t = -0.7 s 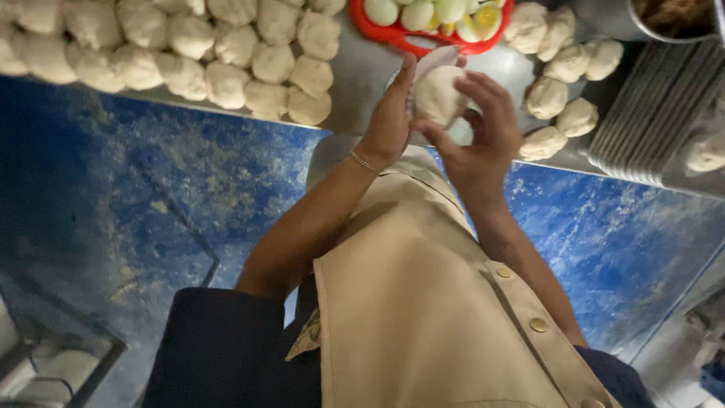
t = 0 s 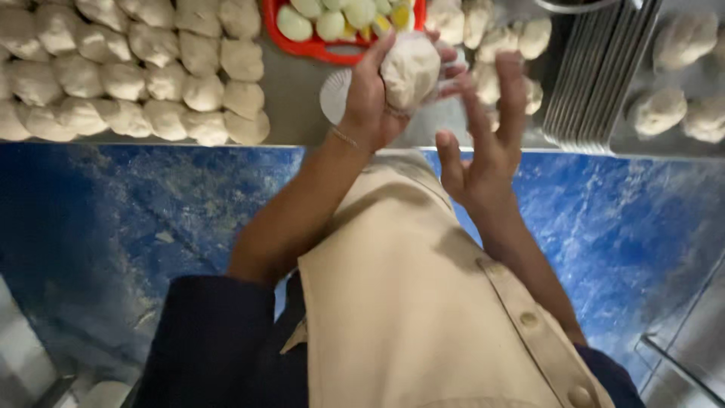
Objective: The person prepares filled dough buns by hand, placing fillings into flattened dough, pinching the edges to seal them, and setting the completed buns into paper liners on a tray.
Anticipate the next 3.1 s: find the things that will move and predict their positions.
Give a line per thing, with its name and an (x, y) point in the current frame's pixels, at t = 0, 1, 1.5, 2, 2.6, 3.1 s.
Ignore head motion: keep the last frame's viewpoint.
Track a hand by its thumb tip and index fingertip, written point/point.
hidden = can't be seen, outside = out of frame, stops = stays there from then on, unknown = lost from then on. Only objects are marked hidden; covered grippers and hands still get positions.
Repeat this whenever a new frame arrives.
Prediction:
filled dough bun: (410, 70) (479, 125) hidden hidden hidden hidden
white paper liner: (397, 109) (457, 135) hidden hidden hidden hidden
white paper liner: (336, 96) (336, 96) (336, 96) (321, 125) (301, 98) (299, 103)
left hand: (386, 34)/(435, 37) (462, 54)/(506, 78) (421, 101)/(410, 90) (334, 133)/(317, 126) (272, 90)/(252, 67) (265, 68)/(257, 62)
right hand: (432, 127)/(451, 79) (480, 159)/(506, 82) unknown

